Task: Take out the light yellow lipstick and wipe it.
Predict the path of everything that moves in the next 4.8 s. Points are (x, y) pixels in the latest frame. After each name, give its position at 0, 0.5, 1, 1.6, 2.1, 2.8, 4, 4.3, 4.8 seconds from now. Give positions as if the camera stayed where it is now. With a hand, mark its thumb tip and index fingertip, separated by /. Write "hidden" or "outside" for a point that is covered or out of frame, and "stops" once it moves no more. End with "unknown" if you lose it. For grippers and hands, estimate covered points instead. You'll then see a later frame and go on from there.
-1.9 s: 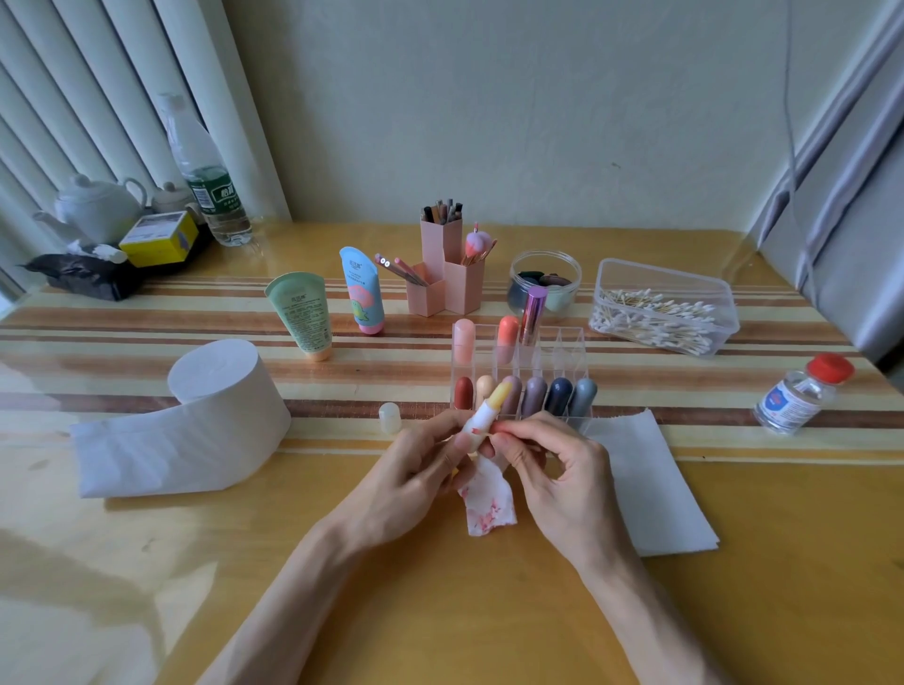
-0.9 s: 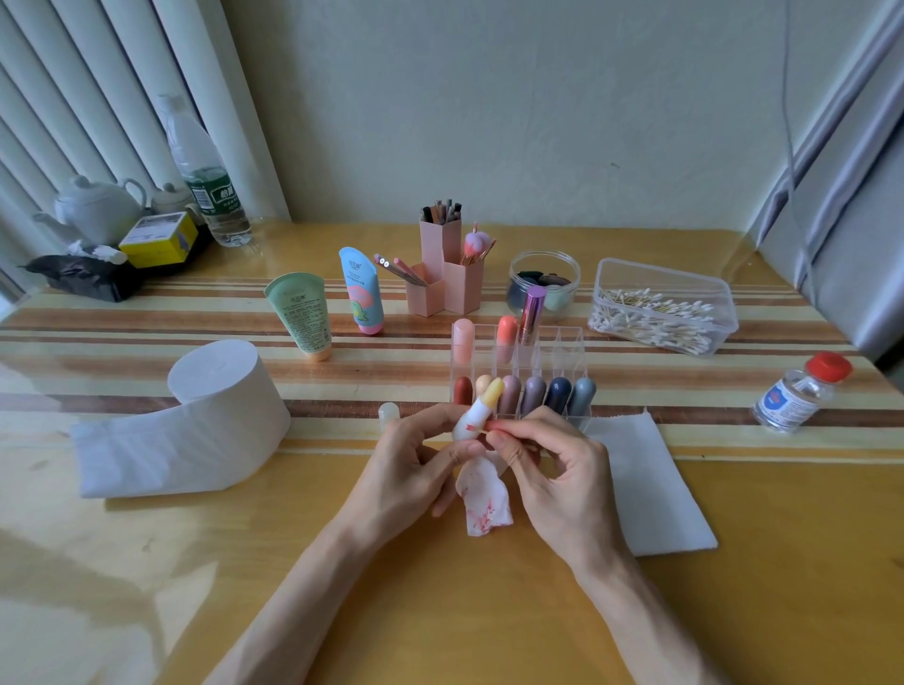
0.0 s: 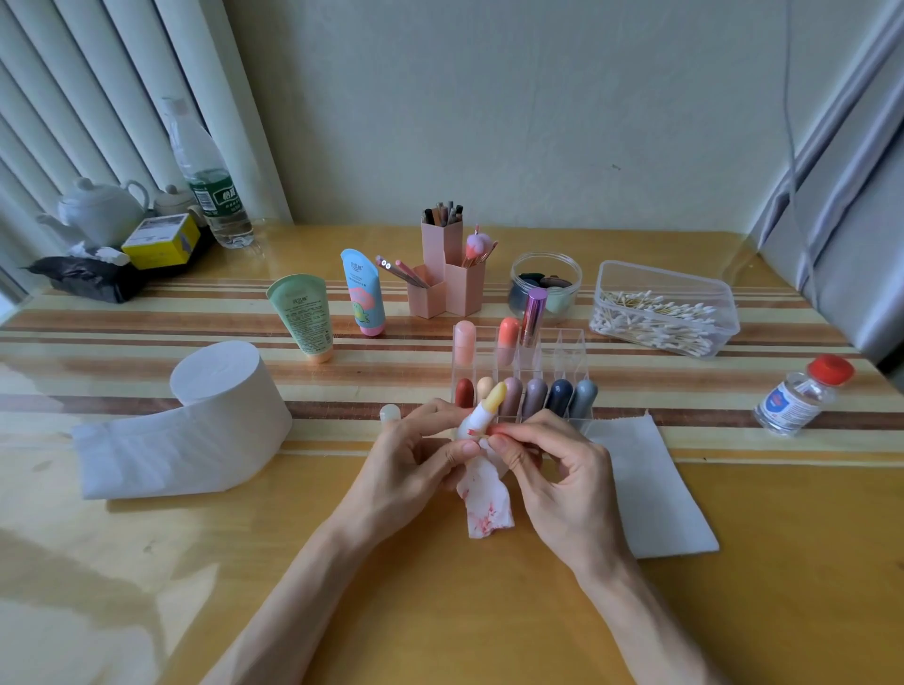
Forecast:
light yellow lipstick in white tube: (480, 415) (477, 417) (484, 416) (482, 419) (479, 417) (483, 419) (423, 387) (433, 393) (432, 389)
cotton swab: (483, 432) (479, 433) (484, 431) (480, 435) (481, 433) (483, 433) (506, 413) stops
left hand: (475, 441)/(487, 420) (491, 461)/(484, 419) (472, 436)/(470, 419) (477, 437)/(485, 407) (487, 452)/(481, 416) (481, 451)/(475, 414) (434, 403)/(419, 389) (442, 410)/(423, 399) (406, 414)/(394, 406)
right hand: (498, 439)/(491, 427) (497, 441)/(490, 430) (500, 439)/(493, 427) (496, 442)/(490, 432) (498, 441)/(491, 429) (498, 440)/(490, 429) (523, 426)/(518, 420) stops

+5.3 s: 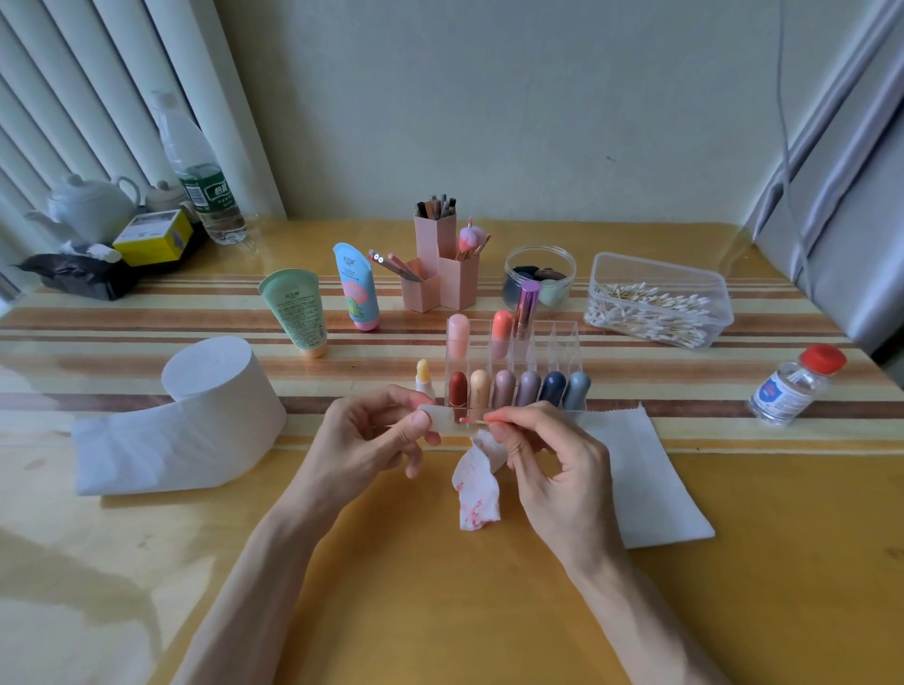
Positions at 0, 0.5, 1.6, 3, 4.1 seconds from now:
translucent white lipstick cap: (436, 418) (448, 429) (449, 426) (450, 432) (444, 415)
cotton swab: (476, 421) (481, 432) (480, 429) (477, 431) (651, 361)
white tissue sheet: (650, 477) (650, 477) (650, 477) (650, 477) (610, 412)
left hand: (431, 409)/(433, 417) (439, 420)/(442, 431) (441, 425)/(451, 422) (446, 428)/(456, 418) (443, 423)/(437, 418)
right hand: (499, 425)/(495, 419) (488, 433)/(489, 428) (493, 431)/(489, 432) (505, 423)/(501, 439) (670, 379)/(649, 390)

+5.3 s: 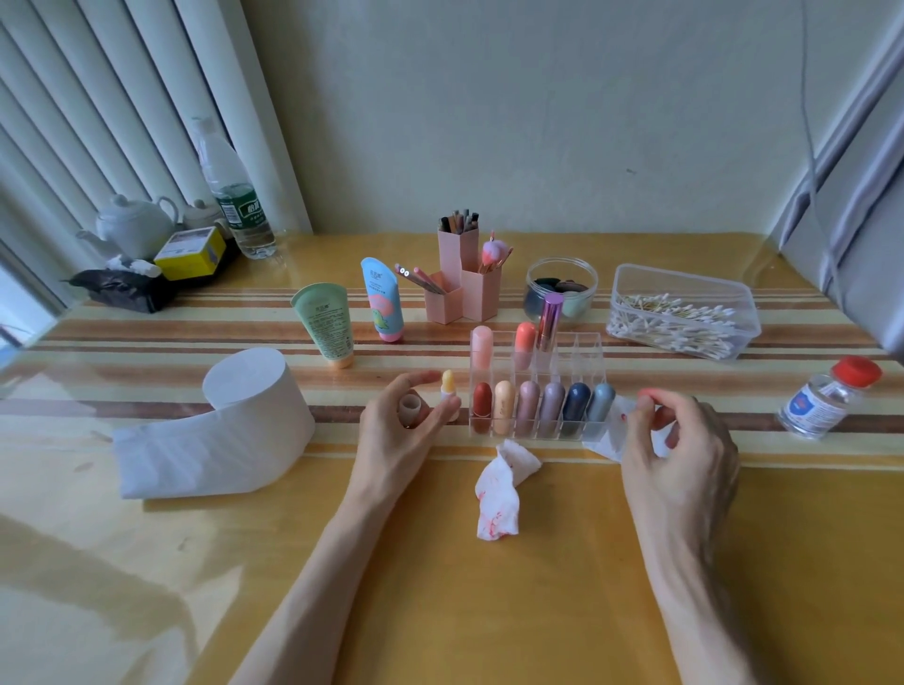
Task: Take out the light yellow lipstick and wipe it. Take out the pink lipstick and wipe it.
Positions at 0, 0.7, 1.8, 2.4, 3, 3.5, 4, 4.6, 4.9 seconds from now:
light yellow lipstick in white tube: (449, 391) (478, 415) (490, 429) (514, 414) (511, 434) (503, 355) (509, 344) (507, 351) (506, 354)
translucent white lipstick cap: (411, 408) (427, 426) (436, 429) (468, 420) (481, 426) (480, 343) (510, 326) (507, 331) (506, 334)
white tissue sheet: (616, 431) (654, 435) stops
pink lipstick tube with pale balm: (523, 363) (523, 363) (523, 363) (523, 363) (523, 363) (523, 363) (523, 363) (523, 359) (520, 332)
coral pink lipstick cap: (524, 336) (524, 336) (524, 336) (524, 336) (524, 336) (524, 336) (524, 336) (523, 334) (517, 304)
left hand: (455, 395)/(445, 373) (486, 420)/(474, 431) (498, 433)/(470, 445) (479, 438)/(471, 401) (493, 438)/(488, 412) (498, 364)/(474, 333) (519, 338)/(510, 309) (526, 348)/(523, 314) (533, 318)/(520, 303)
right hand: (651, 408)/(647, 405) (503, 436)/(479, 441) (492, 453)/(499, 429) (523, 432)/(522, 403) (510, 444)/(509, 407) (562, 410)/(551, 393) (555, 417)/(552, 412) stops

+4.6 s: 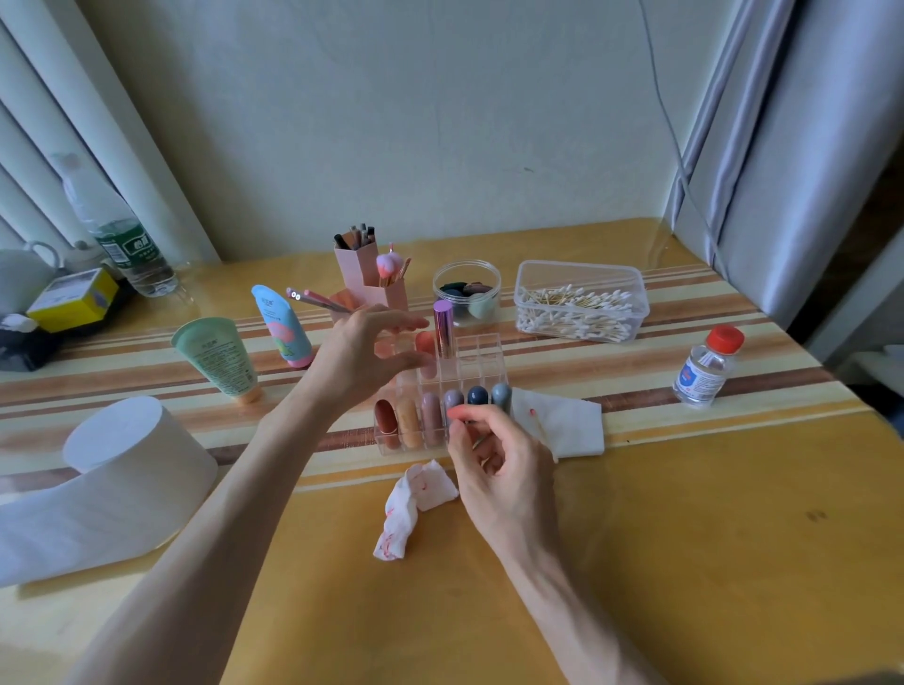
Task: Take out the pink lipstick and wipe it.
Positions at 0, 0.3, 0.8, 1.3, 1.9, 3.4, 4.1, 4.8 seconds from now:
red-stained wipe: (408, 504) (408, 504) (408, 504) (408, 504) (408, 504) (412, 511) (424, 462) (428, 462)
pink lipstick tube with pale balm: (427, 369) (407, 345) (408, 438) (398, 435) (400, 437) (330, 415) (344, 406) (396, 430)
coral pink lipstick cap: (424, 343) (401, 316) (378, 419) (317, 434) hidden hidden hidden (297, 450)
left hand: (427, 357)/(422, 323) (417, 329)/(407, 315) (390, 426)/(384, 416) (326, 443)/(330, 425) (385, 442)/(383, 420) (350, 423)/(371, 424) (351, 428)/(371, 443) (393, 469)/(391, 466)
right hand: (459, 425)/(452, 416) (458, 422)/(454, 415) (405, 449)/(412, 423) (409, 450)/(411, 429) (407, 459)/(413, 433) (425, 492)/(407, 476) (434, 447)/(419, 461) (430, 449)/(421, 448)

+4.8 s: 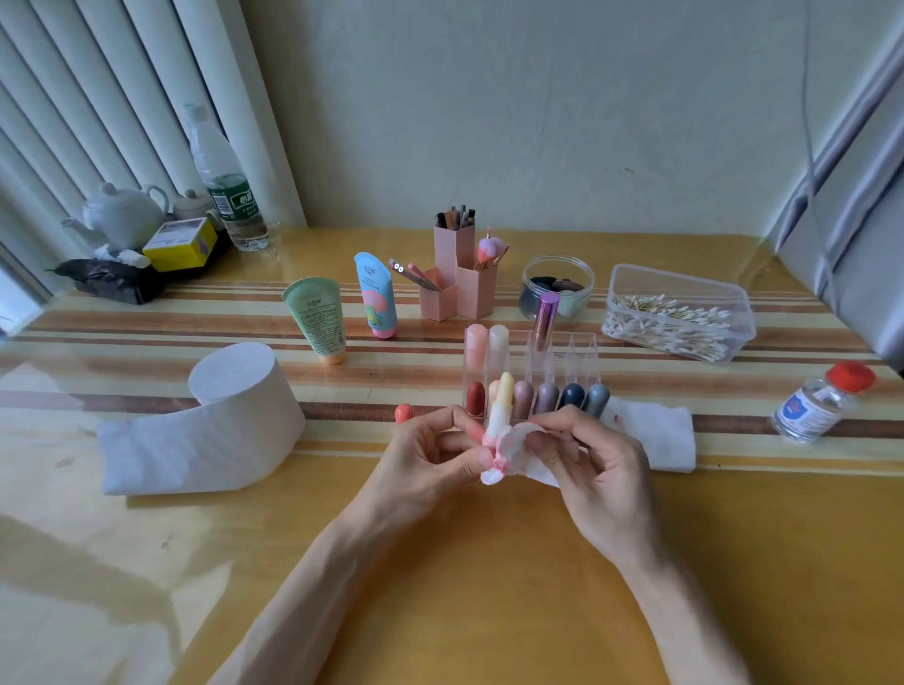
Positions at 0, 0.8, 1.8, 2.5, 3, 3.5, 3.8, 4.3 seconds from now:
red-stained wipe: (520, 451) (539, 455) (545, 445) stops
pink lipstick tube with pale balm: (500, 414) (519, 415) (533, 409) stops
left hand: (498, 451)/(487, 448) (504, 438)/(509, 456) (509, 443)/(524, 440) (513, 452)/(503, 440) (507, 443)/(511, 441) (507, 440)/(521, 434) (512, 450)/(509, 436) (509, 450)/(509, 432)
right hand: (530, 438)/(521, 435) (518, 450)/(504, 439) (525, 423)/(511, 430) stops

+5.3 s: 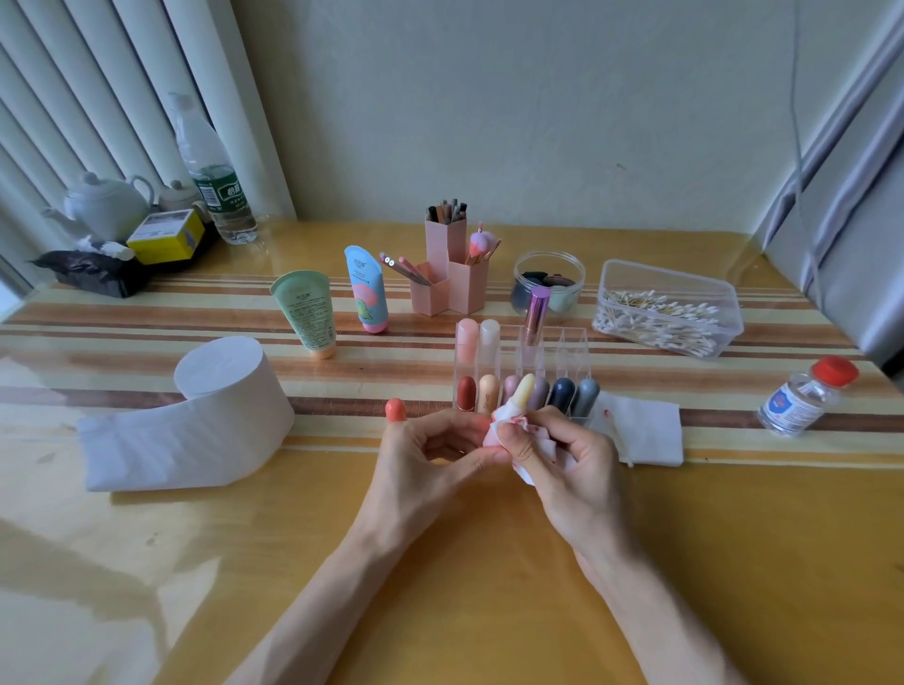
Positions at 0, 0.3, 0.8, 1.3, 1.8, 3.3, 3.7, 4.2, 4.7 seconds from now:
red-stained wipe: (528, 443) (536, 442) (553, 432) (546, 431) (540, 431) (480, 473) (485, 470) (492, 462) (500, 455)
pink lipstick tube with pale balm: (511, 408) (496, 413) (412, 399) (430, 382) stops
coral pink lipstick cap: (395, 410) (395, 410) (395, 410) (395, 410) (395, 410) (456, 432) (463, 428) (469, 426) (472, 427)
left hand: (506, 454)/(497, 432) (503, 449)/(498, 430) (430, 425)/(418, 410) (448, 400)/(433, 388) (444, 406)/(427, 387) (468, 429)/(470, 433) (460, 442)/(466, 416) (463, 433)/(475, 419) (474, 435)/(479, 408)
right hand: (505, 429)/(497, 428) (513, 426)/(511, 428) (543, 411)/(536, 409) (535, 411)/(528, 410) (537, 413)/(530, 400) (475, 449)/(470, 423) (483, 448)/(478, 430) (493, 439)/(481, 428) (501, 430)/(485, 433)

